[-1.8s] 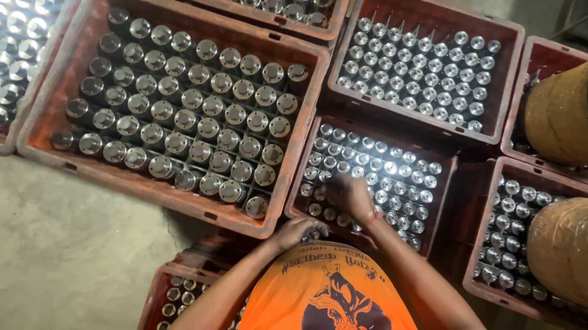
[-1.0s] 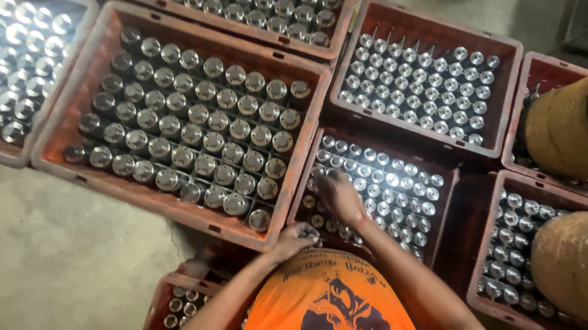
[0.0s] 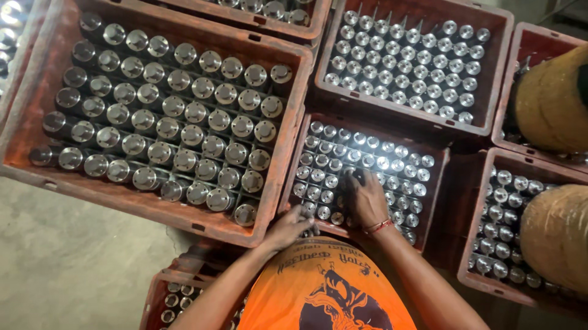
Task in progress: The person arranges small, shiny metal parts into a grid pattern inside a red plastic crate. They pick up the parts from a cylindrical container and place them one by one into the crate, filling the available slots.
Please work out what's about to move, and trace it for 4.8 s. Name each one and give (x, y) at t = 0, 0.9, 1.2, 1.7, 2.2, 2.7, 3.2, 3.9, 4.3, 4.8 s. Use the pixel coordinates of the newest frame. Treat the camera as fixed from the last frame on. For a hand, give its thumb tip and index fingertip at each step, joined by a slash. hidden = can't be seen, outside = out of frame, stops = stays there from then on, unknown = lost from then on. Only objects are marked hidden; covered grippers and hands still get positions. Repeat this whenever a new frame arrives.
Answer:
handful of small metal parts: (310, 230) (317, 229) (317, 227) (321, 227) (318, 229) (320, 224) (319, 230) (323, 226) (319, 230) (317, 229)
left hand: (313, 220)/(313, 220) (319, 225)/(326, 229) (319, 224)/(326, 225) (326, 226)/(327, 229) (317, 225)/(327, 229) (326, 220)/(324, 216) (322, 219)/(328, 224) (327, 221)/(326, 215) (319, 225)/(326, 228) (326, 219)/(328, 226)
right hand: (352, 177)/(357, 171) (387, 143)/(393, 141) (389, 152)/(392, 146) (329, 215)/(331, 214) (387, 167)/(387, 156) (346, 199)/(349, 195) (368, 175)/(367, 169) (333, 214)/(334, 215) (384, 182)/(381, 177) (380, 194)/(374, 179)

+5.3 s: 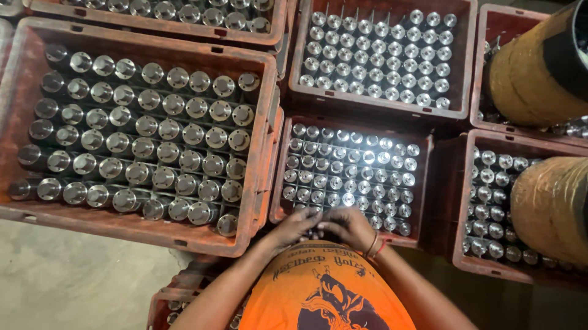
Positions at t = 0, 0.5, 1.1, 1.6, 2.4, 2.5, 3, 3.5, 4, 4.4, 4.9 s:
handful of small metal parts: (315, 230) (312, 228) (313, 230) (305, 231) (310, 228) (310, 227) hidden hidden hidden hidden (315, 217)
left hand: (319, 218)/(321, 220) (318, 231)/(320, 230) (316, 224)/(320, 226) (307, 210)/(315, 219) (317, 221)/(316, 220) (315, 217)/(316, 218) (305, 208)/(301, 209) (304, 203)/(305, 208) (301, 207)/(303, 210) (310, 205)/(304, 206) (328, 199)/(331, 207)
right hand: (325, 220)/(324, 217) (387, 163)/(381, 150) (382, 161)/(392, 154) (313, 226)/(314, 218) (315, 234)/(313, 221) (315, 233)/(314, 224) (379, 166)/(384, 162) (391, 147)/(393, 145) (385, 151)/(383, 138) (354, 179)/(359, 168) (370, 164)/(377, 158)

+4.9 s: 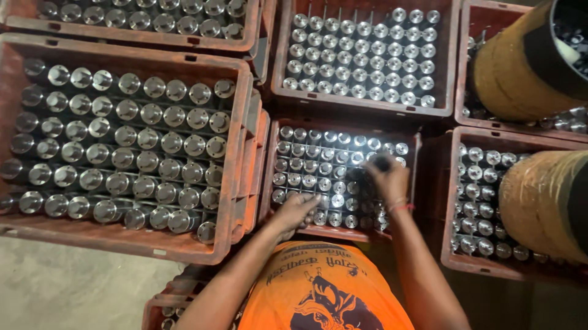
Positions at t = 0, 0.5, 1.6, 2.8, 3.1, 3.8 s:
handful of small metal parts: (308, 218) (309, 223) (320, 208) (314, 221) (322, 210) (318, 229)
left hand: (320, 199)/(323, 208) (317, 208)/(322, 217) (327, 193)/(323, 185) (323, 215)/(325, 214) (331, 209)/(330, 204) (321, 220)/(328, 221)
right hand: (361, 163)/(368, 157) (398, 138)/(403, 136) (340, 192)/(345, 182) (400, 158)/(404, 157) (335, 199)/(338, 204) (388, 172)/(386, 164)

